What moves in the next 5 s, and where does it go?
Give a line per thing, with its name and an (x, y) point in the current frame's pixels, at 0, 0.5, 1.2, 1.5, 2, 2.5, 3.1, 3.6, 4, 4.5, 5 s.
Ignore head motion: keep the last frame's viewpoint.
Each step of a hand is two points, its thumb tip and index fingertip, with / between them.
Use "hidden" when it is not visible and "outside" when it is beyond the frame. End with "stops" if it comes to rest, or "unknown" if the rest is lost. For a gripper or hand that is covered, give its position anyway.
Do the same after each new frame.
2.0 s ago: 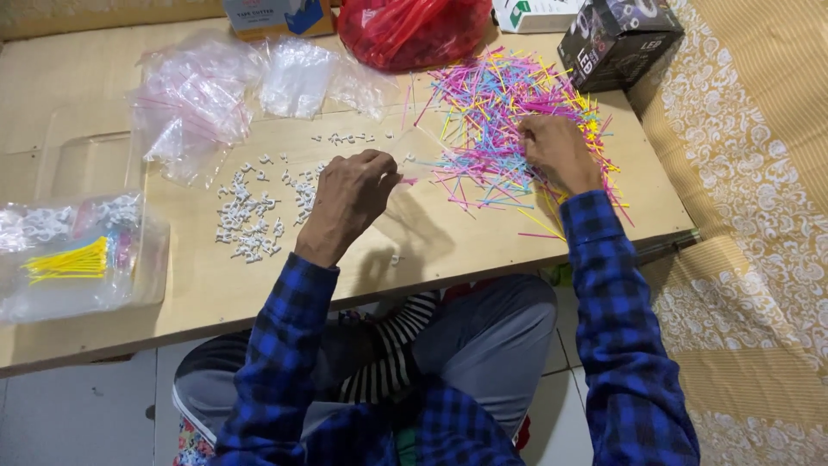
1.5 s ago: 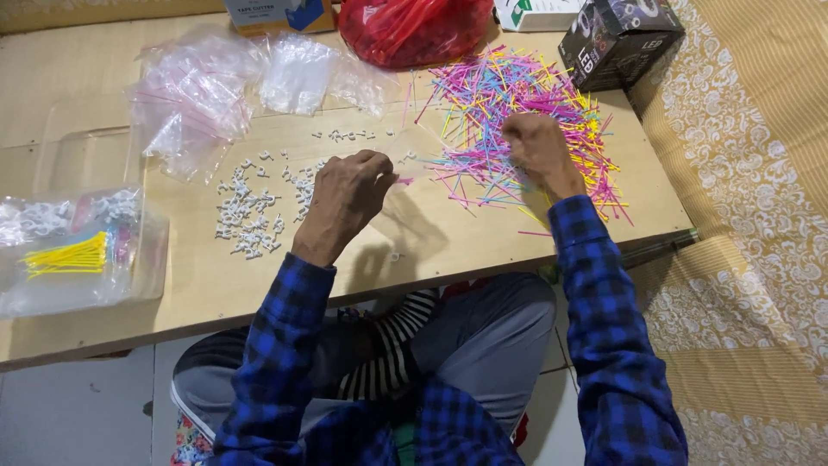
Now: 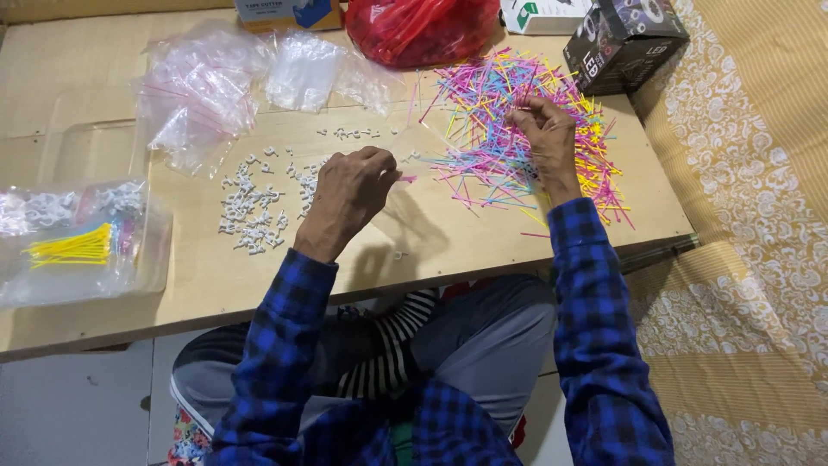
pinch of pink plastic sticks: (523, 109) (490, 144) (431, 139) (405, 160) hidden hidden hidden hidden hidden hidden hidden
right hand: (509, 113)/(512, 102) (482, 150)/(483, 146) (426, 142)/(428, 134) (414, 160)/(413, 140) (415, 168)/(417, 165) (512, 131)/(503, 128) (556, 113)/(548, 115) (543, 94)/(539, 93) (499, 154)/(493, 148) (496, 150)/(490, 149) (500, 122)/(498, 116)

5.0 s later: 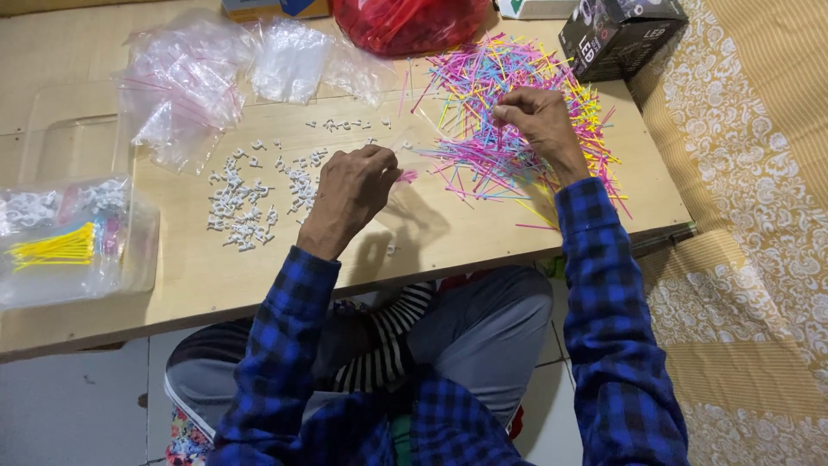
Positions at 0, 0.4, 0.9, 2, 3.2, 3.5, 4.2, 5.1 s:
pinch of pink plastic sticks: (499, 114) (498, 96) (419, 155) hidden hidden hidden hidden hidden
right hand: (493, 111)/(491, 105) (496, 101)/(501, 96) (432, 146)/(431, 119) (491, 159)/(496, 159) (504, 154)/(497, 142) (496, 159)/(486, 150) (464, 149)/(461, 146) (413, 151)/(416, 129)

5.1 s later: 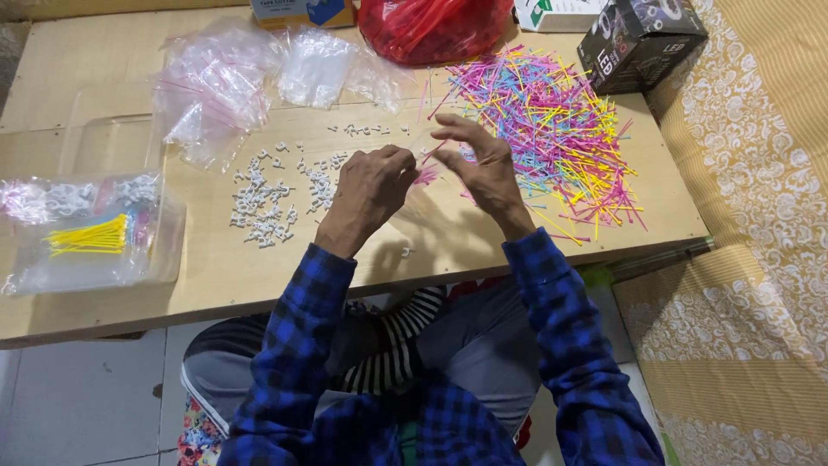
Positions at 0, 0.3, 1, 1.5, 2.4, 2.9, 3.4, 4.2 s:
pinch of pink plastic sticks: hidden hidden hidden hidden hidden (525, 140) (474, 131) hidden
right hand: (431, 155)/(435, 133) (493, 131)/(491, 126) (529, 152)/(525, 150) (528, 155)/(522, 144) (505, 177)/(502, 175) (519, 154)/(516, 140) (455, 141)/(462, 132) (511, 176)/(506, 175)

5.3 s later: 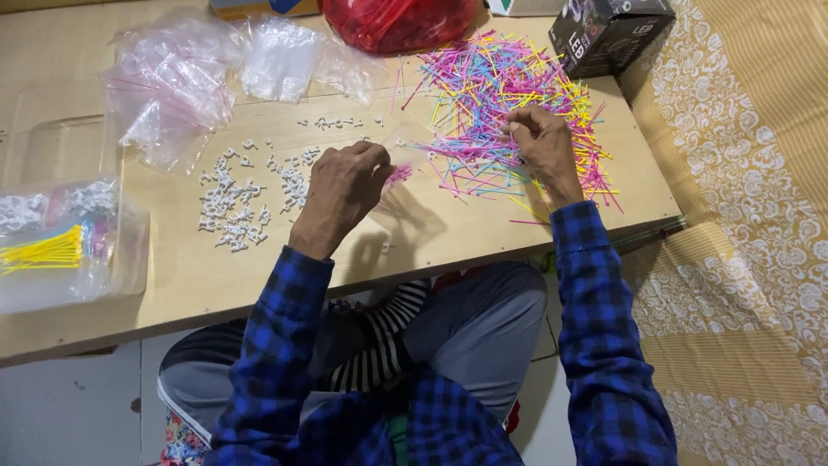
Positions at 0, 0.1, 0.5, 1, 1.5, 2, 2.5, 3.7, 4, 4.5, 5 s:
small clear zip bag with pink sticks: (401, 162) (400, 162) (399, 162) (399, 163) (402, 163) (397, 164) (397, 163) (390, 167) (386, 168) (381, 169) (353, 167)
pinch of pink plastic sticks: hidden hidden (495, 128) (511, 114) hidden hidden hidden (389, 159) hidden hidden hidden
left hand: (387, 169)/(383, 172) (385, 168)/(382, 172) (382, 168)/(380, 173) (386, 169)/(382, 171) (388, 170)/(382, 173) (384, 168)/(378, 172) (386, 169)/(379, 172) (379, 170)/(376, 170) (377, 168)/(374, 167) (381, 170)/(379, 165) (321, 139)/(318, 145)
right hand: (509, 127)/(502, 116) (506, 130)/(497, 115) (497, 130)/(492, 116) (503, 123)/(500, 115) (465, 157)/(459, 141) (470, 153)/(464, 144) (465, 157)/(464, 152) (396, 152)/(394, 140) (380, 184)/(380, 159) (385, 176)/(384, 169) (382, 164)/(381, 152)

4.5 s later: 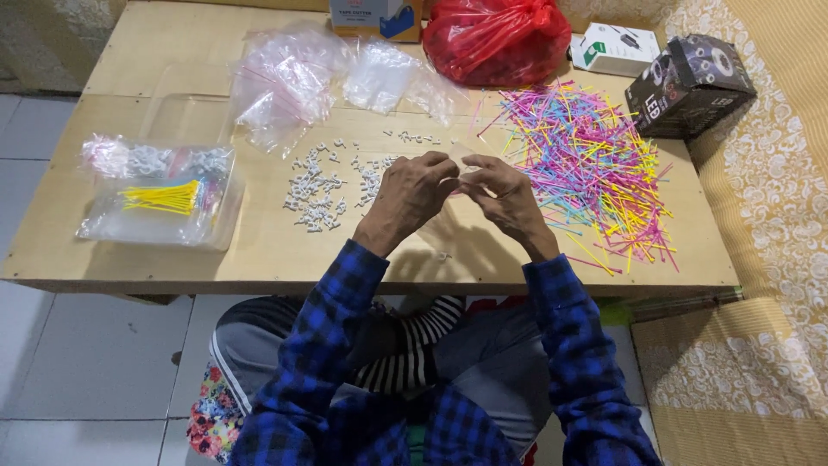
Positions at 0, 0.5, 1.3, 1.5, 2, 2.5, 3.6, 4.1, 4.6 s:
small clear zip bag with pink sticks: (458, 183) (433, 175) (420, 161) (418, 165) (414, 174) (412, 174) (432, 165) (435, 155) (432, 179)
left hand: (458, 183)/(457, 178) (414, 146)/(403, 152) (402, 140)/(401, 142) (400, 141)/(400, 143) (399, 141)/(401, 142) (400, 136)/(404, 142) (425, 163)/(415, 149) (421, 151)/(416, 155) (411, 146)/(407, 147)
right hand: (460, 189)/(461, 183) (461, 178)/(463, 167) (455, 157)/(452, 153) (432, 185)/(436, 166) (419, 197)/(417, 171) (416, 195)/(412, 154) (449, 159)/(464, 131) (458, 148)/(470, 128) (457, 155)/(463, 134)

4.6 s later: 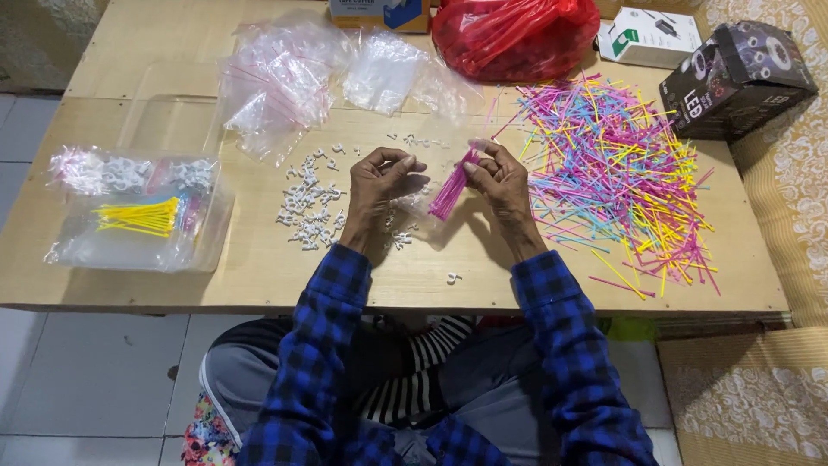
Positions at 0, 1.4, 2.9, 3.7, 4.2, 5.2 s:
small clear zip bag with pink sticks: (440, 192) (425, 174) (161, 201) (163, 218) (158, 220) (156, 224)
left hand: (415, 158)/(411, 159) (386, 147)/(386, 148) (55, 251)/(61, 254) (77, 260)/(66, 261) (59, 255)/(47, 267) (296, 185)/(288, 154)
right hand: (468, 165)/(475, 141) (446, 190)/(447, 183) (172, 190)/(168, 162) (193, 229)/(165, 214) (191, 234)/(158, 211) (297, 147)/(284, 119)

